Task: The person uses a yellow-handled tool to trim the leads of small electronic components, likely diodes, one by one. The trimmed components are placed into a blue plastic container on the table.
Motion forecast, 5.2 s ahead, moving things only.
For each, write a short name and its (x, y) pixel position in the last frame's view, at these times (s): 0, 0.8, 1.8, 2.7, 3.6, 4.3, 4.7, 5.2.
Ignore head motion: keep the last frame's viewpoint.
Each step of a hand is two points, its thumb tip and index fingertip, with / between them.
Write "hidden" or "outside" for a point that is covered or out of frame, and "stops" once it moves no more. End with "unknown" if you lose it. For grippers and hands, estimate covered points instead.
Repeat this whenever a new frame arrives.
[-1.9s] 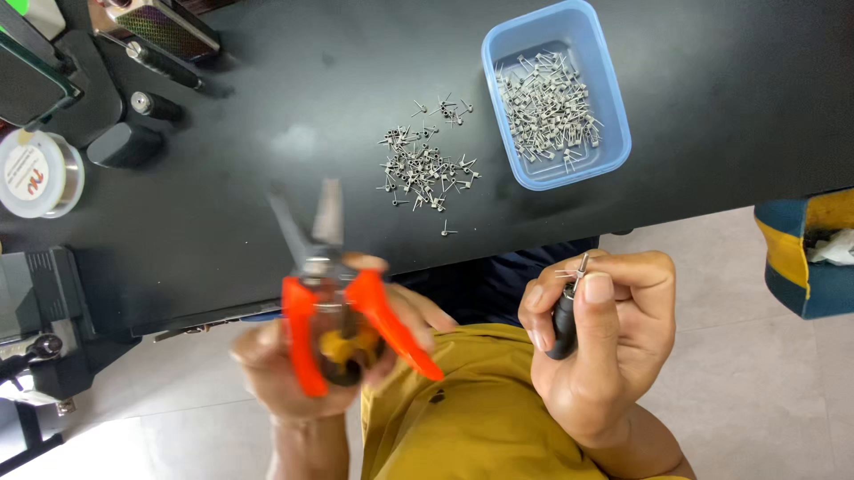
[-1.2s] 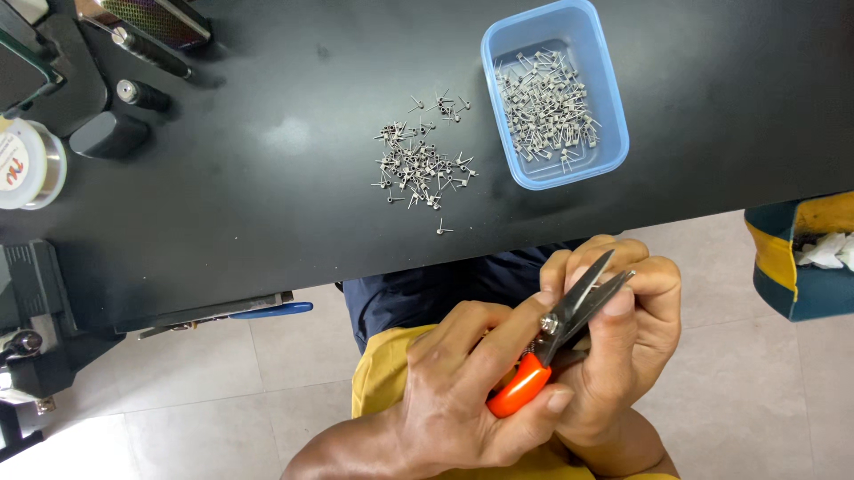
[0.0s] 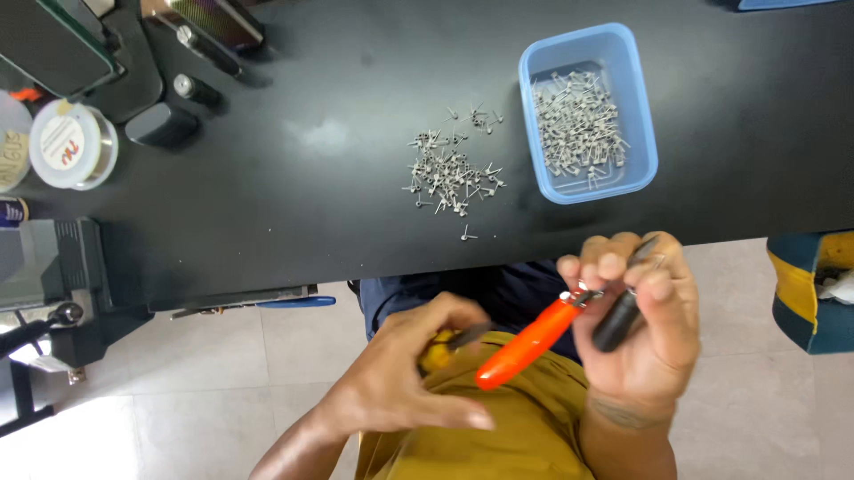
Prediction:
orange-handled snips: (576, 299) (506, 329) (577, 331) (361, 180) (305, 186) stops
yellow-handled pliers: (446, 347) hidden hidden hidden (458, 256) (444, 280) (452, 263) (474, 288)
black-handled coiling rod: (618, 317) (603, 327) (598, 353) (586, 275) (535, 281) (558, 302) (590, 280) (589, 291)
small wire coil with leads: hidden hidden hidden hidden hidden (503, 282) (532, 232) (535, 241)
left hand: (490, 421)/(482, 329) (504, 370)/(511, 315) (585, 377)/(564, 317) (361, 224)/(365, 202) (476, 239)/(467, 229) (492, 277)/(488, 287) (474, 271)/(475, 238) (476, 285)/(495, 237)
right hand: (652, 281)/(637, 286) (640, 289)/(632, 296) (644, 305)/(630, 313) (581, 271)/(571, 236) (525, 261)/(513, 254) (511, 294)/(521, 289) (549, 237)/(544, 222) (551, 256)/(554, 240)

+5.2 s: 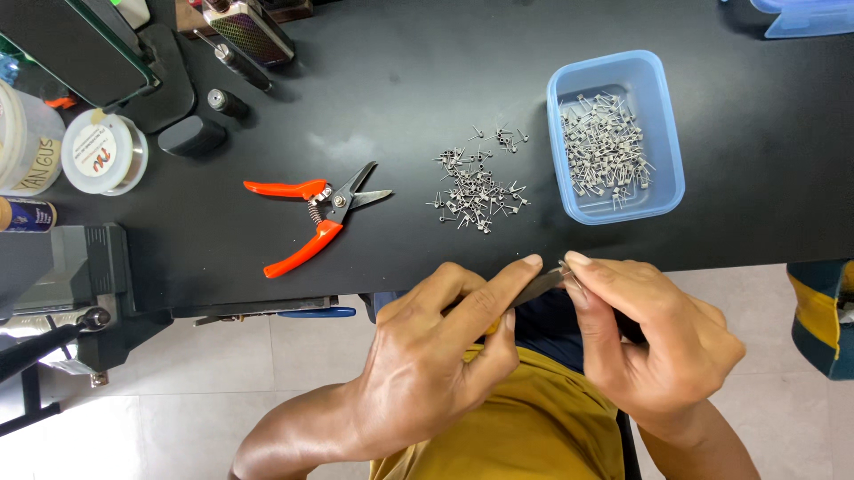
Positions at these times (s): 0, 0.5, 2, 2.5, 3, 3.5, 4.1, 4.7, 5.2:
yellow-handled pliers: (504, 312) (493, 335) (510, 329) (483, 334) (431, 232) (434, 316) (483, 308) (488, 337) (485, 329)
black-handled coiling rod: (621, 320) (596, 353) (602, 351) (591, 322) (565, 270) (538, 338) (592, 325) (591, 335) (563, 327)
small wire coil with leads: (566, 268) (562, 304) (581, 302) (586, 299) hidden hidden hidden hidden hidden
small wire coil with leads: hidden hidden hidden hidden hidden (499, 308) (534, 277) (546, 296) (550, 295)
left hand: (505, 309)/(527, 263) (503, 329)/(520, 287) (485, 312)/(533, 287) (466, 321)/(503, 283) (432, 227)/(433, 220) (494, 311)/(483, 304) (483, 306)/(506, 262) (485, 329)/(506, 287) (498, 325)/(505, 280)
right hand: (582, 283)/(585, 268) (585, 314)/(571, 310) (596, 306)/(588, 307) (603, 306)/(596, 313) (548, 255)/(538, 218) (521, 317)/(490, 300) (543, 288)/(555, 278) (561, 305)/(568, 291) (564, 306)/(552, 294)

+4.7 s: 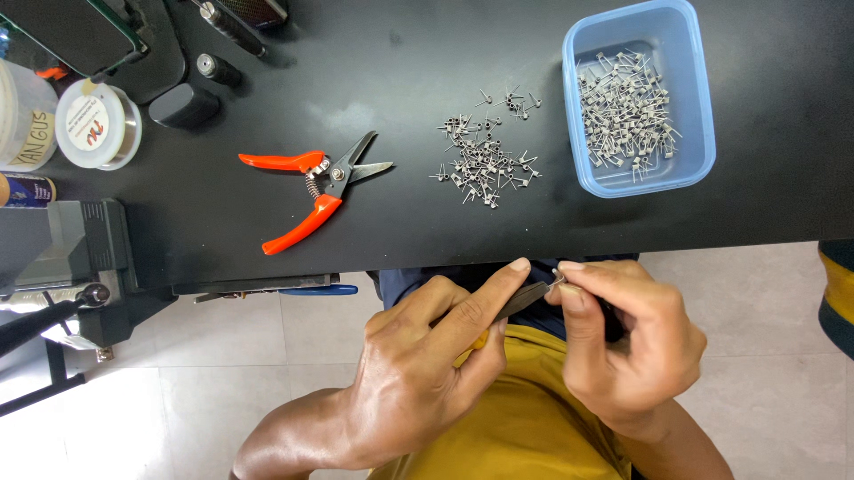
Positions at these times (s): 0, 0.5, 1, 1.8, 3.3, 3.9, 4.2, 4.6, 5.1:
yellow-handled pliers: (494, 320) (491, 312) (515, 316) (507, 315) (446, 252) (470, 295) (498, 301) (511, 328) (502, 325)
black-handled coiling rod: (607, 320) (576, 311) (586, 314) (626, 336) (578, 287) (603, 306) (616, 325) (624, 338) (616, 352)
small wire coil with leads: (558, 277) (563, 277) (575, 290) (583, 289) hidden hidden hidden hidden hidden
small wire coil with leads: hidden hidden hidden hidden (503, 241) (534, 276) (555, 264) (576, 285) (573, 300)
left hand: (491, 311)/(514, 267) (505, 307)/(513, 260) (501, 302)/(538, 270) (484, 300)/(528, 269) (490, 247)/(492, 248) (517, 283)/(496, 260) (501, 298)/(527, 251) (513, 321)/(537, 278) (505, 314)/(534, 276)
right hand: (575, 287)/(583, 272) (578, 289)/(565, 275) (590, 302)/(589, 296) (593, 299)/(610, 290) (537, 274)/(520, 269) (545, 279)/(538, 269) (562, 271)/(576, 263) (591, 299)/(603, 286) (595, 303)/(583, 304)

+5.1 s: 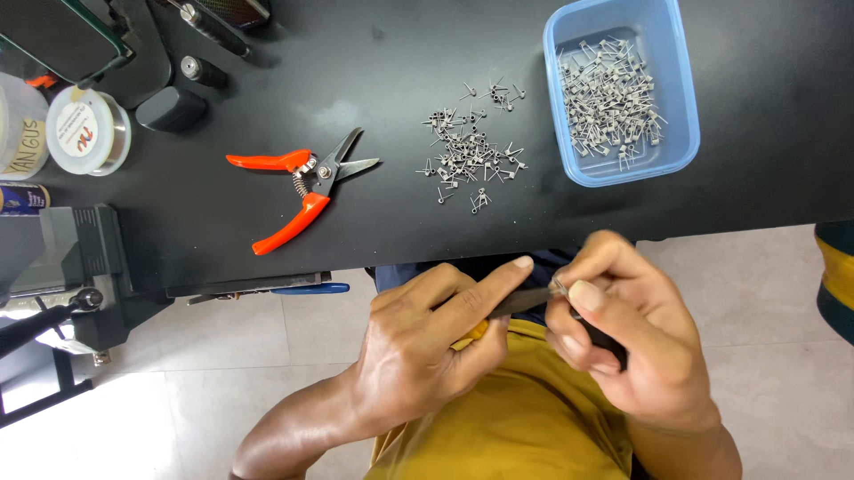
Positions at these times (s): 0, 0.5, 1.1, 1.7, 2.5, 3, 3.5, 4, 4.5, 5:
yellow-handled pliers: (488, 316) (507, 305) (504, 321) (486, 315) (453, 289) (491, 292) (506, 318) (496, 310) (518, 313) (504, 315)
black-handled coiling rod: (602, 339) (582, 306) (612, 338) (600, 311) (558, 313) (613, 315) (622, 330) (590, 325) (587, 310) (611, 329)
small wire coil with leads: (559, 288) (569, 281) (582, 292) (590, 292) hidden hidden hidden hidden hidden hidden
small wire coil with leads: hidden hidden hidden hidden (513, 266) (557, 258) (574, 274) (572, 278) (574, 287) (579, 288)
left hand: (492, 305)/(518, 265) (496, 293)/(530, 261) (492, 311)/(530, 278) (477, 306)/(512, 268) (495, 260)/(497, 265) (498, 292)/(514, 242) (507, 313)/(529, 268) (511, 305)/(523, 260) (507, 304)/(537, 265) (486, 304)/(527, 276)
right hand: (580, 291)/(569, 293) (591, 297)/(585, 286) (598, 287)/(585, 303) (610, 301)/(607, 301) (540, 279)/(504, 253) (564, 270)/(573, 256) (587, 289)/(606, 275) (589, 287)/(580, 282) (592, 302)/(589, 292) (595, 280)/(579, 296)

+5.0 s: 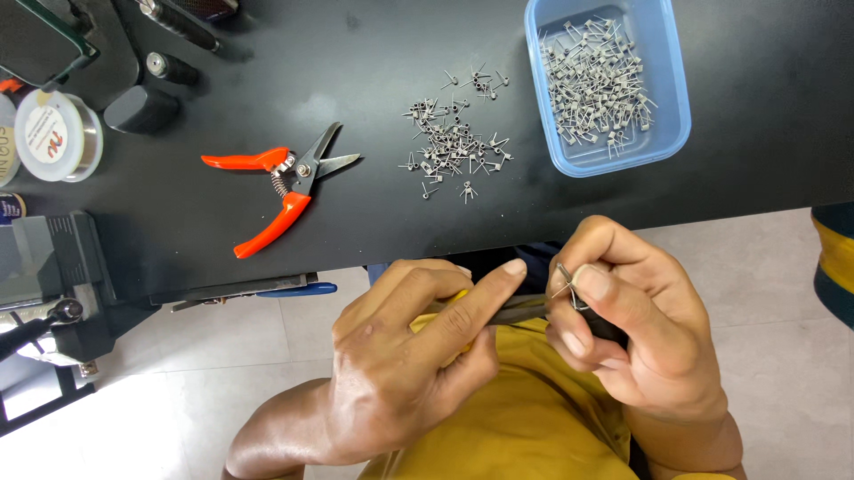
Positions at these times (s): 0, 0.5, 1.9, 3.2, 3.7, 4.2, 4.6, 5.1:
black-handled coiling rod: (602, 324) (620, 335) (557, 301) (589, 323) (573, 297) (578, 324) (584, 321) (595, 304)
small wire coil with leads: hidden hidden (503, 258) (545, 279) (560, 260) (558, 275) (562, 274) (589, 284)
left hand: (472, 301)/(512, 272) (471, 298)/(509, 264) (492, 272)/(485, 265) (481, 300)/(504, 260) (472, 299)/(502, 262) (494, 300)/(520, 261) (478, 296)/(512, 263) (466, 304)/(509, 276)
right hand: (585, 273)/(569, 290) (580, 288)/(594, 277) (526, 262)/(486, 247) (571, 281)/(562, 278) (585, 278)/(575, 262) (576, 284)/(578, 281) (578, 272)/(573, 283) (600, 289)/(603, 290)

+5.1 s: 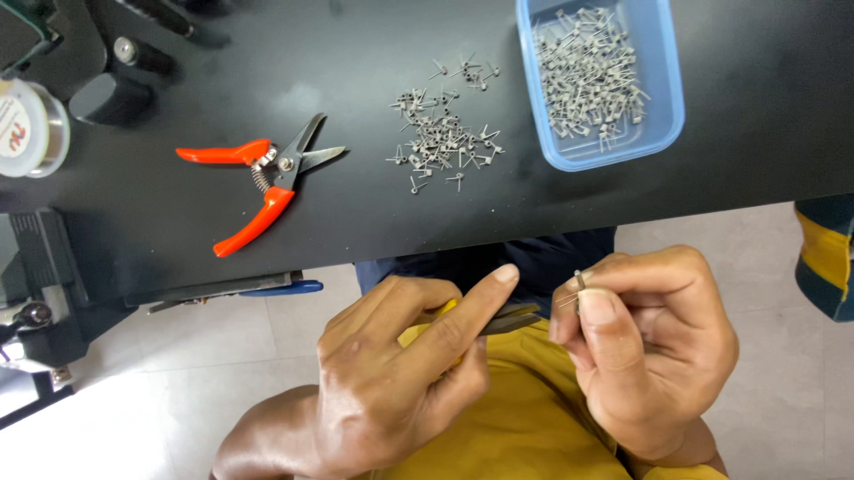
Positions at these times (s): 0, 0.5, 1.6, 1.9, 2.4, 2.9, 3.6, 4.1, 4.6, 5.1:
yellow-handled pliers: (483, 325) (453, 200) (494, 302) (488, 315) (481, 311) (516, 313) (507, 319) (489, 332) (416, 193) (399, 263)
black-handled coiling rod: (588, 305) (593, 234) (614, 314) (611, 314) (575, 292) (585, 305) (596, 335) (596, 319) (580, 254) (516, 290)
small wire coil with leads: hidden hidden (557, 259) (560, 269) (564, 263) (577, 282) (583, 290) (588, 302) hidden hidden
left hand: (457, 306)/(501, 278) (467, 187)/(453, 177) (497, 296)/(522, 249) (497, 313)/(518, 266) (491, 307)/(507, 259) (501, 295)/(538, 264) (480, 299)/(527, 274) (455, 312)/(512, 287) (435, 178)/(412, 182) (436, 232)/(425, 225)
right hand: (594, 290)/(596, 290) (580, 216)/(599, 143) (572, 275)/(580, 255) (577, 278)/(588, 263) (574, 291)/(565, 265) (597, 304)/(593, 293) (594, 291)/(588, 294) (605, 312)/(603, 306) (556, 226)/(549, 180) (490, 249)/(452, 223)

